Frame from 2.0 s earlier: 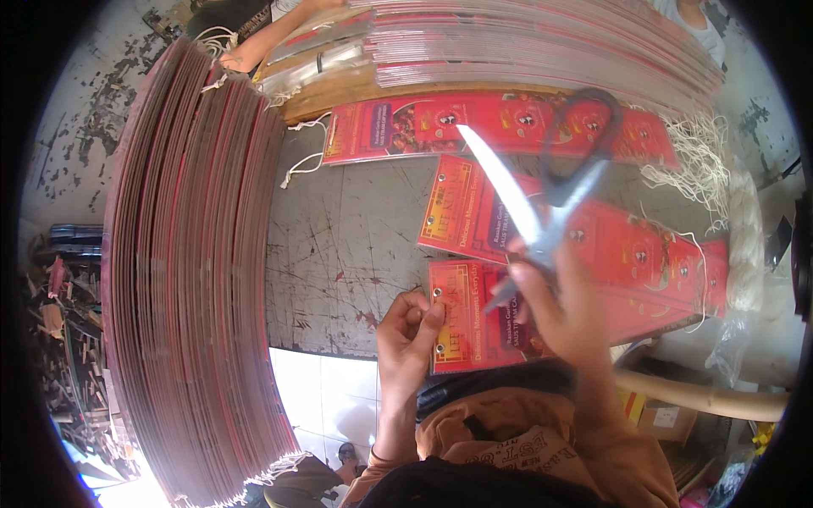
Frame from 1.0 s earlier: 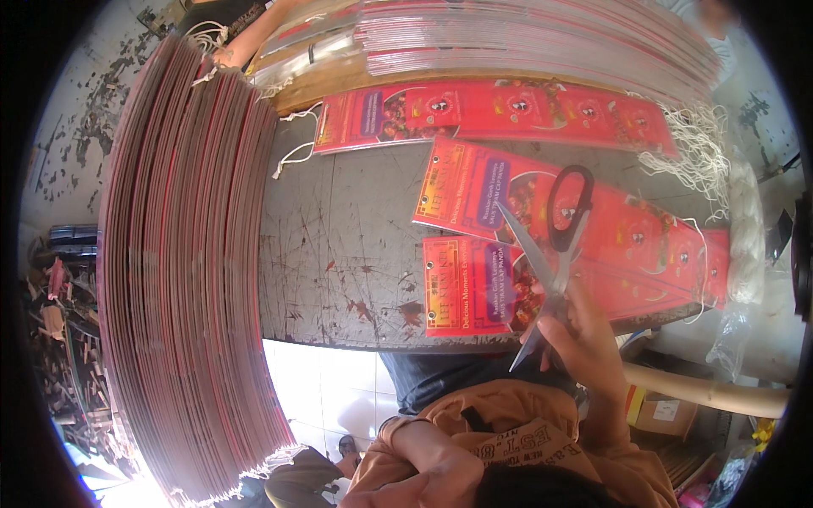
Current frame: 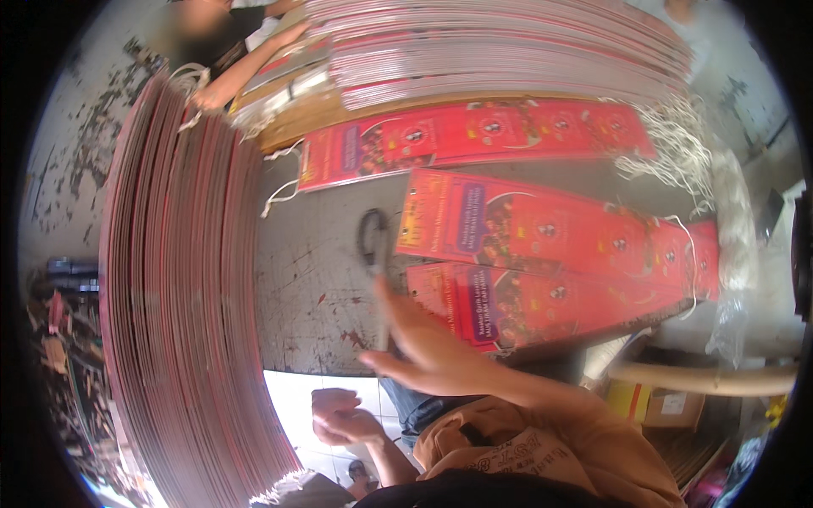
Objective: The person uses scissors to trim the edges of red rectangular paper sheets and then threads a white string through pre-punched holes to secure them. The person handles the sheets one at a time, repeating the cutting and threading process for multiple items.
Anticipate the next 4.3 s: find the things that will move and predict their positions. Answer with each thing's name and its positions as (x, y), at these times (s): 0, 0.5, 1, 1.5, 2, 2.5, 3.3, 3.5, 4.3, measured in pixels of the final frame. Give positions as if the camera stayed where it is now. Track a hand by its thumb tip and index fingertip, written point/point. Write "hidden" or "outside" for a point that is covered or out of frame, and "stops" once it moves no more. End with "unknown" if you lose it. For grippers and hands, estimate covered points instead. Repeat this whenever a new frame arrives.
black-handled scissors: (382, 298) (303, 282) stops
long red printed sheet: (565, 236) (565, 236) (570, 235) (568, 255) (559, 288) (559, 288) (558, 292) (561, 303) (571, 304)
white string: (694, 254) (694, 254) (688, 252) (665, 227) (510, 367) (484, 385) (555, 302) (540, 307) (501, 314)
left hand: (315, 414)/(347, 404) (324, 395)/(351, 392) (430, 251)/(405, 217) (413, 267)/(376, 236) (506, 377)/(519, 347) (514, 411)/(510, 403) (398, 335)/(381, 315) (386, 373)/(406, 351) (410, 376)/(415, 359)
right hand: (367, 356)/(388, 273) (435, 343)/(424, 284) (697, 287)/(707, 284) (701, 293)/(702, 295) (519, 395)/(520, 380) (694, 329)/(669, 344) (617, 287)/(624, 268) (481, 361)/(477, 348) (433, 376)/(428, 363)

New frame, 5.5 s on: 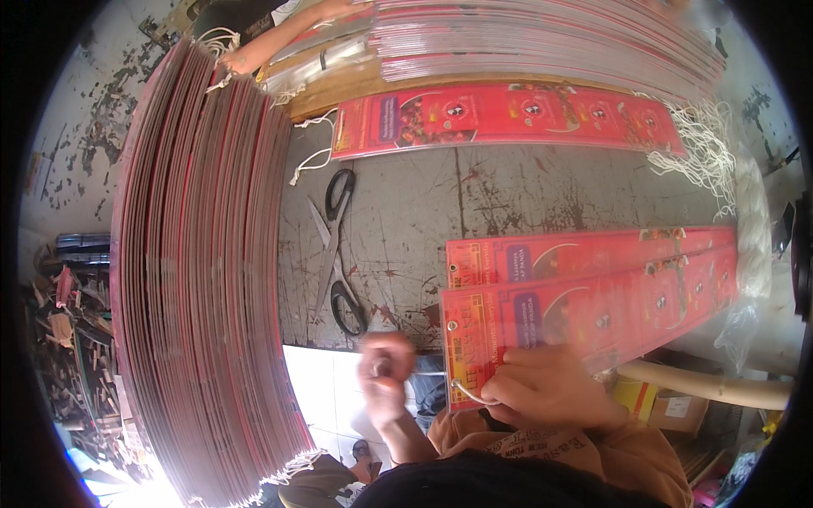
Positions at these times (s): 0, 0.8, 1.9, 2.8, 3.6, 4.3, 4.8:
long red printed sheet: (616, 317) (603, 323) (617, 325) (604, 320) (601, 306) (600, 297) (600, 297)
white string: (475, 398) (534, 363) (468, 405) (466, 398) (469, 388) stops
left hand: (381, 385)/(401, 339) (446, 365)/(448, 355) (439, 355)/(447, 352) (442, 352)/(455, 343) (451, 350)/(454, 341) (448, 354)/(436, 333) (447, 355)/(441, 332)
right hand: (494, 403)/(498, 392) (693, 238)/(686, 266) (487, 359)/(492, 352) (484, 352)/(487, 338) (470, 355)/(471, 329) (478, 362)/(470, 336) (465, 351)/(475, 338)

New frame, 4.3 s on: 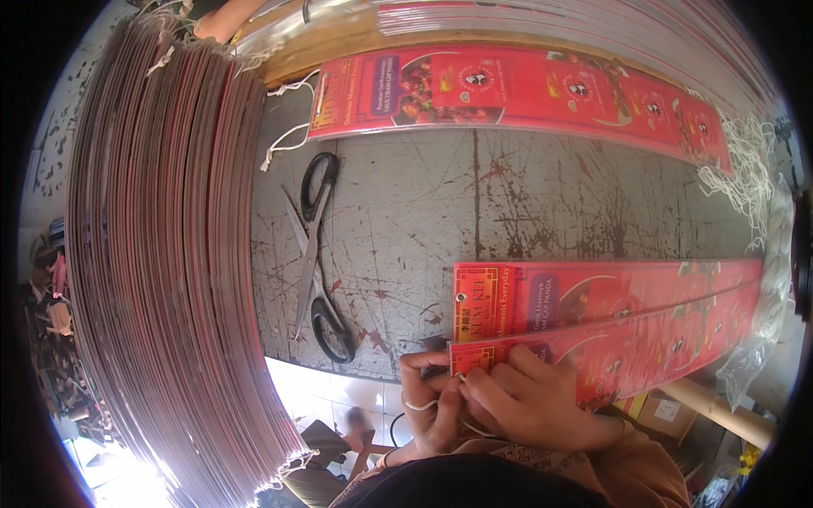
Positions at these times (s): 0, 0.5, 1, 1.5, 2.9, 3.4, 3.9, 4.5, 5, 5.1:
long red printed sheet: (630, 352) (630, 352) (635, 364) (640, 370) (648, 344) stops
white string: (470, 425) (471, 426) (470, 432) (458, 433) (462, 431) (466, 425) (474, 428) (482, 423) (422, 424) (439, 421)
left hand: (448, 382)/(436, 357) (446, 384)/(441, 357) (438, 382)/(446, 360) (434, 374)/(452, 365) (481, 464)/(467, 452) (481, 469)/(512, 428) outside/(552, 407) (477, 507)/(502, 449) (388, 427)/(429, 422) (405, 433)/(438, 425)
right hand: (481, 401)/(476, 376) (468, 390)/(481, 379) (459, 401)/(488, 393) (476, 448)/(477, 396) (502, 475)/(500, 465) (510, 449)/(527, 452) (508, 460)/(529, 456) (503, 461)/(517, 470) (448, 464)/(450, 455) (449, 456)/(457, 454)

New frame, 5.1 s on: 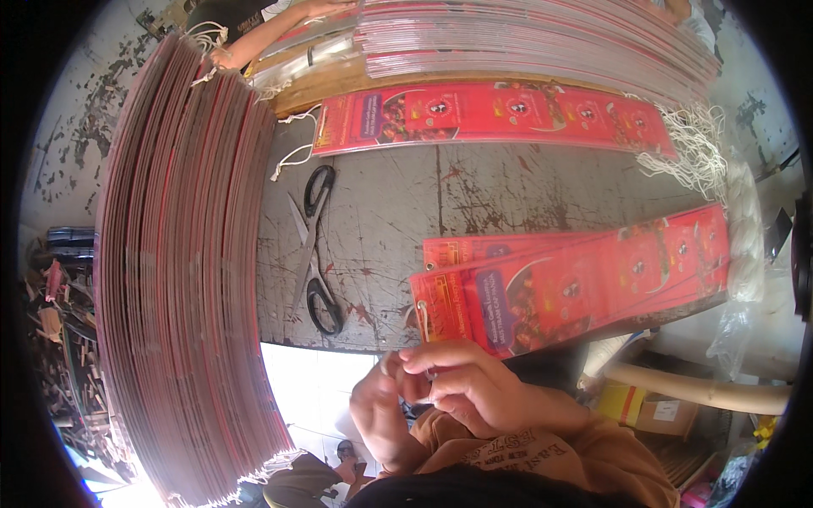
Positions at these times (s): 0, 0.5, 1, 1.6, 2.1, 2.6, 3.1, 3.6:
long red printed sheet: (592, 282) (595, 296) (595, 290) (592, 284) (592, 284) (592, 289) (578, 290) (566, 310)
white string: (417, 368) (412, 367) (425, 350) (419, 349) (441, 343) (415, 342) (326, 347) (317, 354)
left hand: (386, 378)/(417, 381) (407, 370)/(402, 371) (412, 360)/(416, 357) (420, 353)/(384, 327) (440, 348)/(430, 340) (389, 339)/(379, 331) (277, 355)/(273, 348) (278, 354)/(259, 326)
right hand: (428, 406)/(434, 397) (425, 368)/(428, 354) (431, 359)/(433, 345) (431, 358)/(429, 338) (446, 356)/(444, 335) (436, 353)/(431, 324) (547, 356)/(562, 283) (600, 340)/(585, 308)

